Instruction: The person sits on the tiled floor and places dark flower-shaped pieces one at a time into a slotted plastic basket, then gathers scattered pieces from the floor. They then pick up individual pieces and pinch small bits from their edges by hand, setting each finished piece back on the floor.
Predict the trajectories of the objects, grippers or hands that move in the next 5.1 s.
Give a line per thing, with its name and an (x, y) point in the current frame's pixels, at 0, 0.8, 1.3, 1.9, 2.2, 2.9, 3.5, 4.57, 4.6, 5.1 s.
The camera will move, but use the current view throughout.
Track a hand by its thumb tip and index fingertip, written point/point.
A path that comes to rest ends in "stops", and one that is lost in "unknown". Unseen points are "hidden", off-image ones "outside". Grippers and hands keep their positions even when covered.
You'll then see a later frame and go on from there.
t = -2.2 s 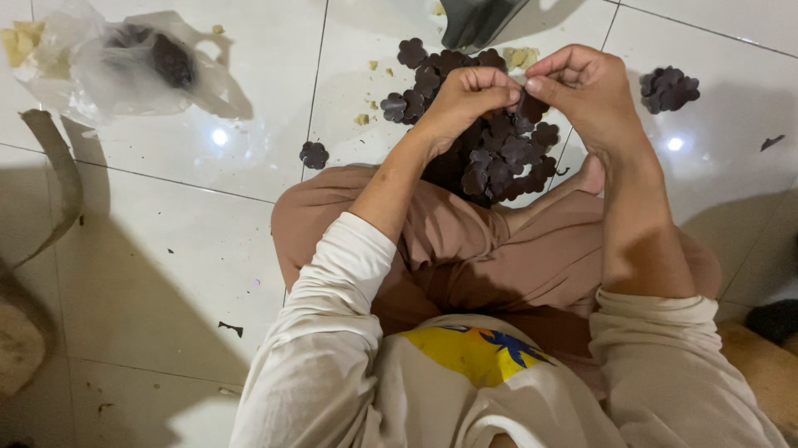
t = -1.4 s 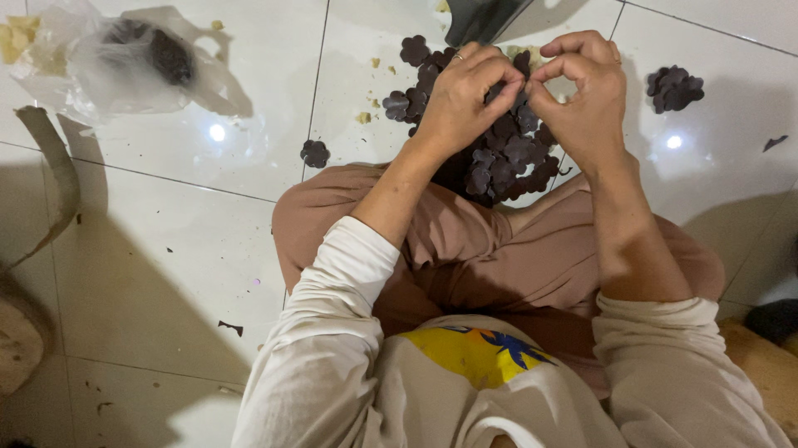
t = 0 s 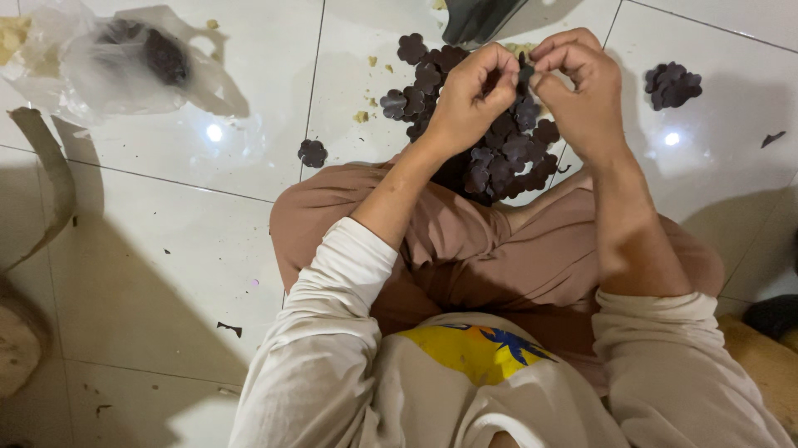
dark flower-shaped piece: (524, 72) (522, 63) (550, 61) hidden hidden hidden hidden hidden hidden hidden
dark flower-shaped piece: hidden hidden hidden hidden (524, 86) (524, 67) (525, 65) (516, 62) (517, 61) (522, 62)
left hand: (512, 82)/(511, 76) (521, 71)/(513, 75) (510, 65)/(511, 67) (489, 130)/(493, 119) (512, 95)/(511, 90) (519, 77)/(520, 76) (519, 81)/(518, 76) (508, 76)/(509, 71) (508, 76)/(509, 70) (512, 82)/(509, 76)
right hand: (535, 80)/(534, 80) (525, 77)/(532, 77) (574, 60)/(575, 62) (623, 72)/(624, 66) (534, 95)/(542, 90) (533, 83)/(534, 77) (530, 83)/(532, 81) (520, 77)/(523, 77) (522, 77)/(524, 76) (526, 81)/(534, 78)

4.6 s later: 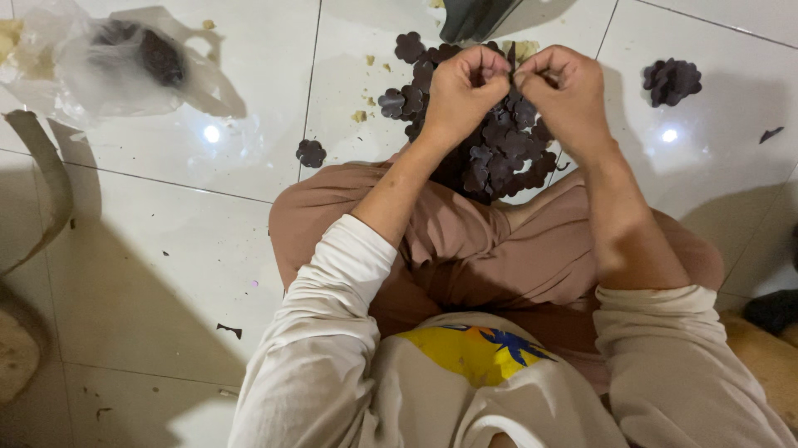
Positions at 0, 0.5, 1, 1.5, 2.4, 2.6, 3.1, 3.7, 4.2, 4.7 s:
dark flower-shaped piece: (512, 61) (518, 63) (522, 55) (519, 63) (518, 69) (511, 62) (527, 71) (525, 75) (523, 57) (524, 55)
left hand: (504, 76)/(505, 71) (508, 82)/(505, 77) (506, 78)/(506, 69) (506, 83)/(502, 81) (506, 83)/(504, 83) (507, 81)/(499, 80) (509, 81)/(505, 81) (518, 66)/(518, 59) (517, 62)/(511, 60) (516, 65)/(510, 58)
right hand: (518, 77)/(520, 76) (523, 81)/(530, 78) (525, 79)/(532, 76) (524, 84)/(534, 82) (526, 89)/(526, 83) (522, 85)/(525, 75) (531, 82)/(530, 79) (534, 75)/(535, 75) (523, 76)/(534, 69) (522, 74)/(533, 65)

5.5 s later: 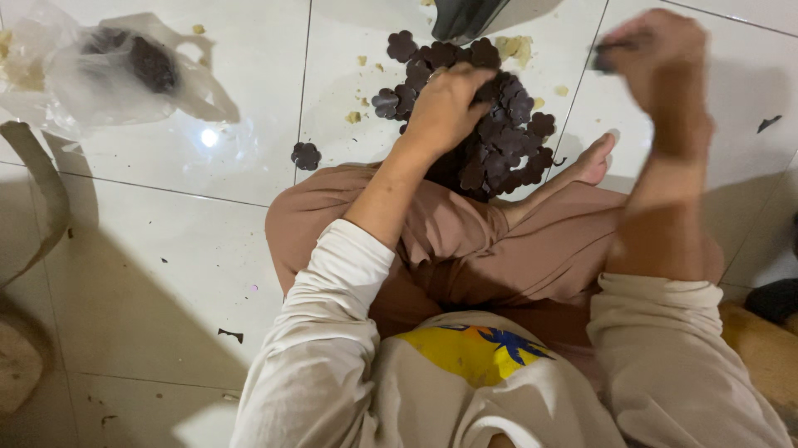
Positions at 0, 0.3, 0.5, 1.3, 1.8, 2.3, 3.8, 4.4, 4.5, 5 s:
dark flower-shaped piece: hidden hidden hidden (505, 94) (502, 76) (486, 81) (490, 53) (490, 59) (487, 57) (489, 46)
left hand: (486, 106)/(491, 78) (458, 118)/(467, 111) (455, 117)/(461, 113) (494, 87)/(492, 88) (486, 87)/(480, 85) (474, 82)/(472, 81) (486, 73)/(481, 69) (480, 69)/(476, 70) (480, 69)/(477, 71) (492, 60)/(485, 54)
right hand: (612, 43)/(609, 37) (616, 58)/(620, 42) (518, 107)/(523, 89) (514, 90)/(513, 77) (515, 82)/(513, 71) (487, 84)/(491, 75) (499, 72)/(502, 70) (508, 59)/(505, 58) (501, 63)/(502, 60) (496, 61)/(502, 60)

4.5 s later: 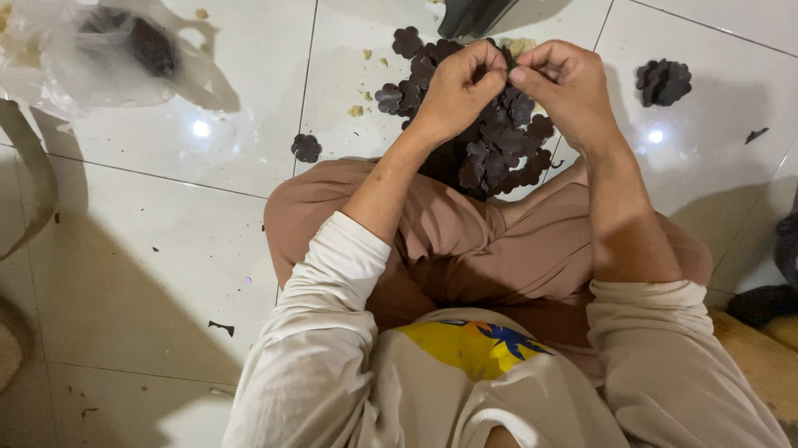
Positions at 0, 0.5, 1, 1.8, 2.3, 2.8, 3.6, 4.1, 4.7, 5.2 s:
dark flower-shaped piece: (509, 62) (512, 52) (564, 29) (624, 68) stops
dark flower-shaped piece: hidden hidden hidden hidden (506, 79) (507, 61) (511, 69) (505, 66) (516, 60) (503, 48)
left hand: (498, 74)/(494, 76) (512, 65)/(505, 59) (485, 39)/(482, 42) (468, 108)/(476, 107) (499, 83)/(497, 80) (499, 78)/(498, 76) (499, 76)/(497, 77) (497, 82)/(486, 79) (509, 64)/(507, 66) (501, 62)/(494, 62)
right hand: (520, 69)/(521, 66) (515, 67)/(520, 66) (566, 32)/(563, 35) (682, 46)/(669, 31) (513, 81)/(515, 77) (516, 74)/(517, 71) (518, 81)/(518, 79) (512, 80)/(516, 75) (523, 69)/(525, 69) (509, 62)/(510, 48)

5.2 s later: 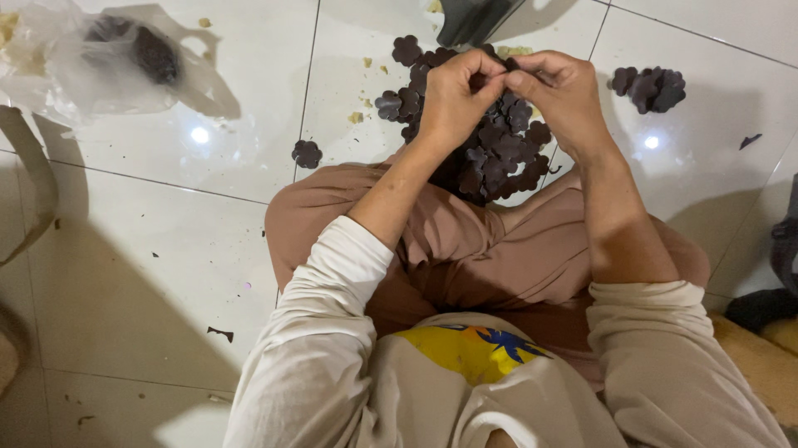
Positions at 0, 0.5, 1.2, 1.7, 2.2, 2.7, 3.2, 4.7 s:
dark flower-shaped piece: (506, 63) (511, 65) (557, 77) (711, 85) stops
dark flower-shaped piece: hidden hidden hidden hidden (502, 104) (517, 87) (509, 75) (512, 57)
left hand: (503, 76)/(497, 76) (492, 64)/(488, 67) (503, 90)/(501, 86) (488, 82)/(490, 71) (495, 100)/(490, 88) (501, 84)/(503, 86) stops
right hand: (511, 76)/(512, 62) (527, 61)/(524, 62) (571, 73)/(569, 67) (524, 112)/(532, 87) (514, 106)/(509, 94) (520, 86)/(522, 68) (513, 87)/(517, 80) (514, 79)/(520, 77)

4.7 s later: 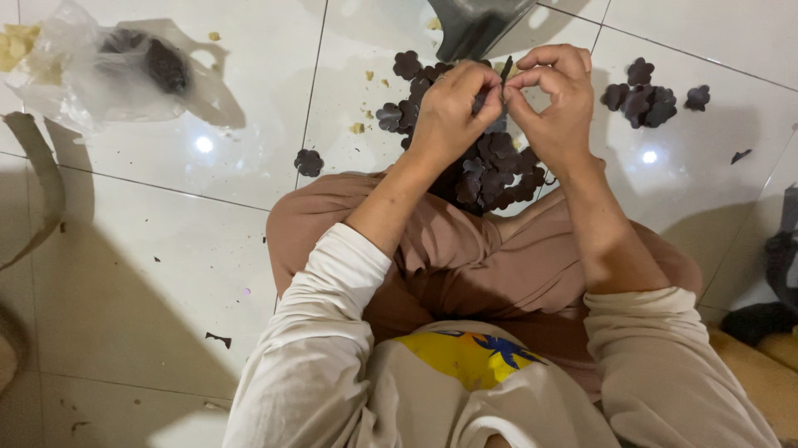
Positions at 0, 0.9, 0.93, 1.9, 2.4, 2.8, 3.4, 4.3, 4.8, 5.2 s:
dark flower-shaped piece: (506, 70) (502, 79) (502, 79) (508, 79) (509, 78) (509, 102) (663, 93) stops
dark flower-shaped piece: hidden hidden hidden hidden hidden hidden hidden (495, 112) (507, 107) (500, 95)
left hand: (499, 91)/(490, 83) (494, 97)/(487, 90) (493, 97)/(488, 91) (498, 85)/(495, 81) (490, 75)/(489, 74) (497, 95)/(503, 87) (483, 97)/(486, 81) (489, 123)/(478, 117) (494, 111)/(492, 110) (491, 106)/(483, 104)
right hand: (508, 90)/(514, 88) (510, 96)/(515, 94) (512, 96)/(517, 94) (496, 92)/(488, 76) (527, 73)/(516, 71) (516, 106)/(513, 95) (541, 112)/(551, 93) (504, 113)/(496, 98) (509, 105)/(507, 86) (504, 106)/(506, 101)

